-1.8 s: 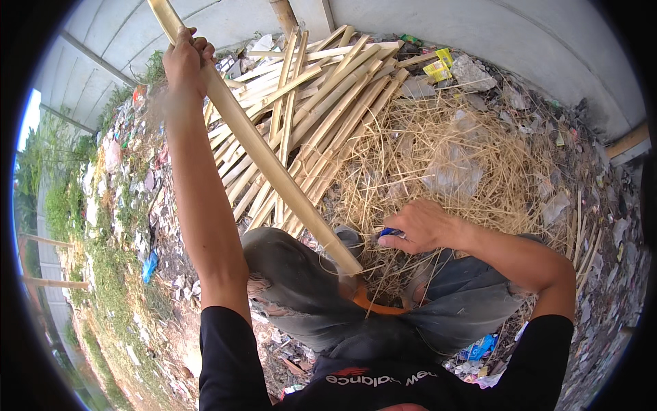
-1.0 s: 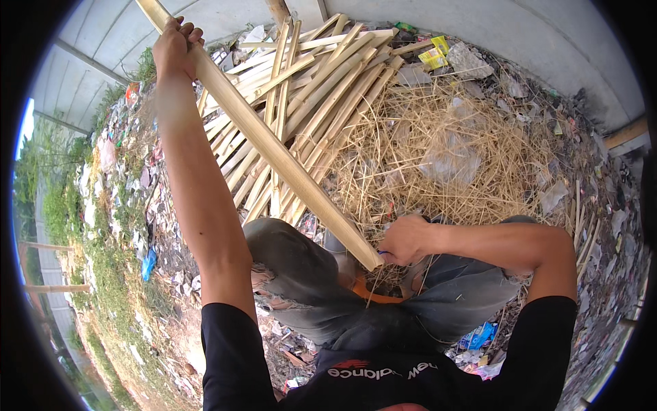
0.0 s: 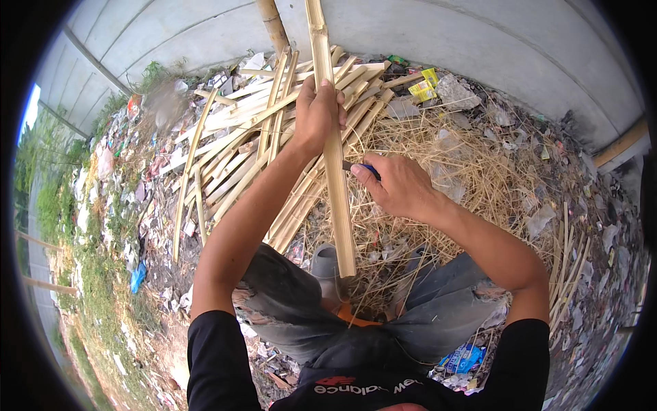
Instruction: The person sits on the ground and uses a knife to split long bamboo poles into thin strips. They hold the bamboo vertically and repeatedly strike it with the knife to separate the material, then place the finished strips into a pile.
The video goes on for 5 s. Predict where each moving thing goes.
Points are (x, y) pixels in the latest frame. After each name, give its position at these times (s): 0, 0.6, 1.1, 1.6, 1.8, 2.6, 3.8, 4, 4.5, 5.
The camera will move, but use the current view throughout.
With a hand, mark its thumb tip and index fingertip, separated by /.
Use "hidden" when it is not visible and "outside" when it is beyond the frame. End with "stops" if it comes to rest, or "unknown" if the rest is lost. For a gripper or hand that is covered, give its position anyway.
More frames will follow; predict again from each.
wide pale bamboo strip: (330, 128) (311, 126) (294, 124) (214, 90) (241, 94) (274, 117) (255, 89) (322, 60) (512, 173) (574, 279)
small blue-handled knife: (365, 171) (345, 202) (338, 208) (363, 277) (358, 191) (319, 209) (341, 167) (408, 120) (537, 263) (557, 255)
left hand: (327, 80)/(332, 85) (305, 61)/(312, 64) (301, 68)/(304, 69) (215, 46)/(221, 47) (229, 43)/(232, 43) (254, 47)/(261, 48) (221, 45)/(232, 38) (276, 55)/(241, 37) (398, 307)/(426, 275) (407, 244)/(415, 235)
right hand: (354, 173)/(373, 180) (335, 205)/(361, 211) (328, 212)/(360, 221) (362, 264)/(386, 258) (348, 194)/(370, 202) (313, 212)/(339, 213) (323, 180)/(340, 181) (385, 135)/(400, 144) (530, 262)/(534, 270) (576, 335)/(574, 344)

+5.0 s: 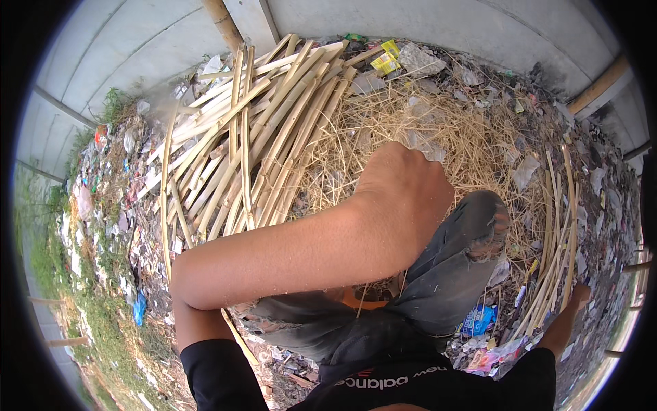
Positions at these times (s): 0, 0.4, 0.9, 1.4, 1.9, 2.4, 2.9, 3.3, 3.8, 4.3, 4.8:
wide pale bamboo strip: (571, 226) (552, 256) stops
small blue-handled knife: (550, 205) (564, 197) (546, 193) hidden hidden hidden hidden hidden hidden hidden hidden
long pale bamboo strip: hidden hidden (252, 141) (252, 141) (252, 141) (240, 149) (231, 137) (192, 136) (228, 94) (306, 152) (298, 88)
left hand: (402, 214)/(408, 203) (290, 161)/(288, 141) (264, 226)/(251, 225) (278, 222)/(266, 223) (222, 213)/(212, 214) (231, 191)/(221, 183) (226, 194)/(223, 203) (177, 195)/(166, 187) (144, 231)/(149, 241) (232, 265)/(239, 267) (203, 218)/(207, 215)
right hand: (582, 281)/(582, 290) (556, 198)/(558, 196) (535, 191)/(537, 189) (514, 221)/(508, 220) (505, 253)/(505, 257) (480, 230)/(483, 231) (477, 229)/(480, 228) (477, 242)/(481, 240) (468, 281)/(471, 276) (446, 294)/(451, 289) (493, 296)/(496, 293)

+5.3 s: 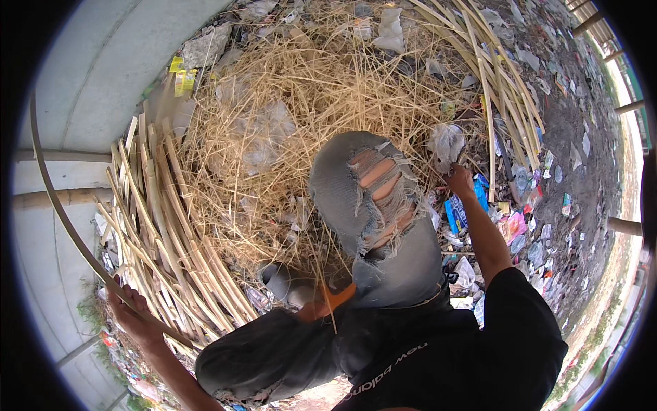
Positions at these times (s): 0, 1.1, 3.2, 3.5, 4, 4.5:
long pale bamboo strip: (82, 247) (96, 188) (115, 292) (114, 289) (113, 251) (139, 220)
left hand: (111, 290)/(116, 277) (128, 281)/(135, 268) (135, 299)/(119, 296) (136, 298)/(120, 295) (162, 291)/(139, 286) (152, 316)/(126, 260)
right hand: (447, 176)/(448, 169) (439, 179)/(452, 183) unknown

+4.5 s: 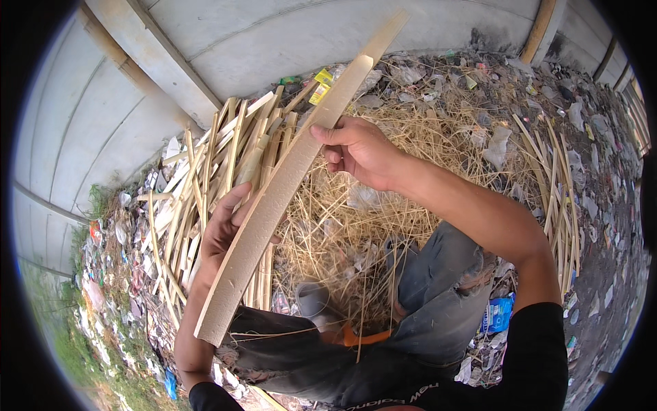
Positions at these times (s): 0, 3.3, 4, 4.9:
long pale bamboo strip: (293, 170) (241, 117) (230, 109) (216, 101)
long steel machete: hidden hidden (536, 169) (439, 108)
right hand: (312, 127)/(310, 134) (547, 292)/(549, 302) (528, 225)/(526, 225) (417, 161)/(385, 185)

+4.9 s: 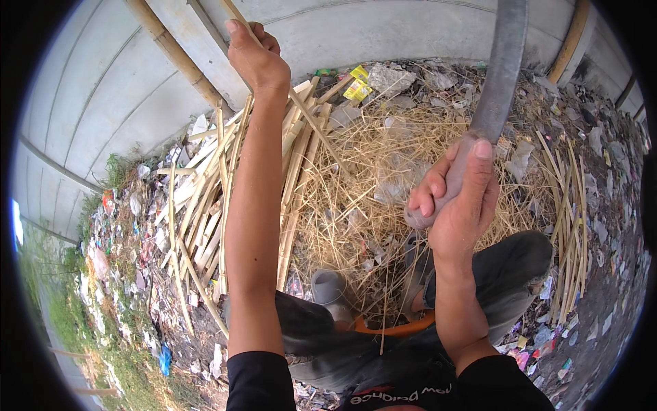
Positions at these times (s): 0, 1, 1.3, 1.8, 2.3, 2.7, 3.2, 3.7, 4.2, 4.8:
long pale bamboo strip: (275, 72) (278, 65) (284, 59) (287, 50) (279, 57) (298, 48) (278, 47) (274, 48) (267, 63) (256, 51)
long steel machete: (493, 108) (380, 160) (513, 107) (386, 180) (372, 164) (348, 166) (475, 116) (413, 154) (394, 143) (407, 184)
left hand: (225, 21)/(260, 32) (223, 16)/(260, 39) (251, 6)/(278, 35) (253, 3)/(283, 31) (244, 17)/(275, 34) (264, 10)/(292, 33) (235, 8)/(274, 28) (231, 17)/(268, 32) (225, 48)/(267, 60) (191, 25)/(244, 40)
right hand: (471, 150)/(438, 170) (396, 204)/(390, 236) (510, 141)/(461, 176) (394, 211)/(390, 233) (382, 197)/(376, 220) (362, 224)/(361, 238) (467, 164)/(439, 183) (409, 187)/(398, 205) (392, 183)/(387, 199) (403, 216)/(400, 234)

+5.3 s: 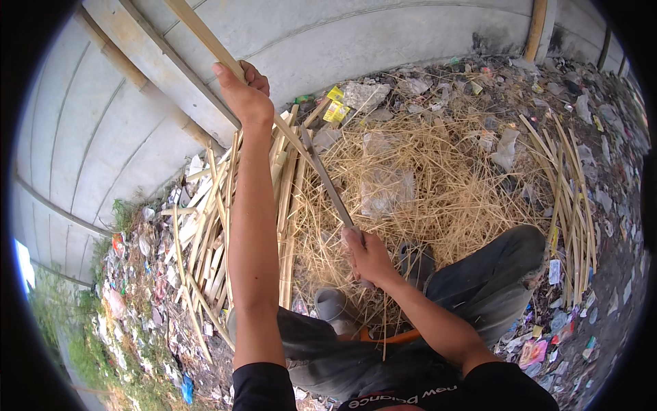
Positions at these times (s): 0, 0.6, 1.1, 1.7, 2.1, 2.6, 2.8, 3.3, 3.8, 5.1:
long pale bamboo strip: (251, 90) (240, 96) (225, 112) (235, 102) (220, 113) (218, 119) (225, 116) (246, 102) (239, 101) (198, 155)
long steel machete: (334, 197) (342, 212) (348, 221) (349, 225) (297, 144) (329, 161) (348, 137) (339, 130) (307, 179) hidden
left hand: (209, 64)/(248, 79) (197, 72)/(235, 84) (175, 91)/(214, 96) (184, 77)/(214, 83) (177, 91)/(208, 93) (173, 101)/(208, 107) (180, 96)/(214, 110) (207, 74)/(240, 91) (202, 79)/(236, 95) (145, 154)/(180, 150)
right hand: (348, 228)/(349, 245) (348, 233)/(353, 254) (349, 239)/(353, 254) (343, 243)/(346, 256) (311, 194)/(311, 210) (340, 208)/(342, 227) (335, 216)/(337, 229) (330, 211)/(334, 218) (320, 223)/(327, 238) (581, 268)/(590, 264)

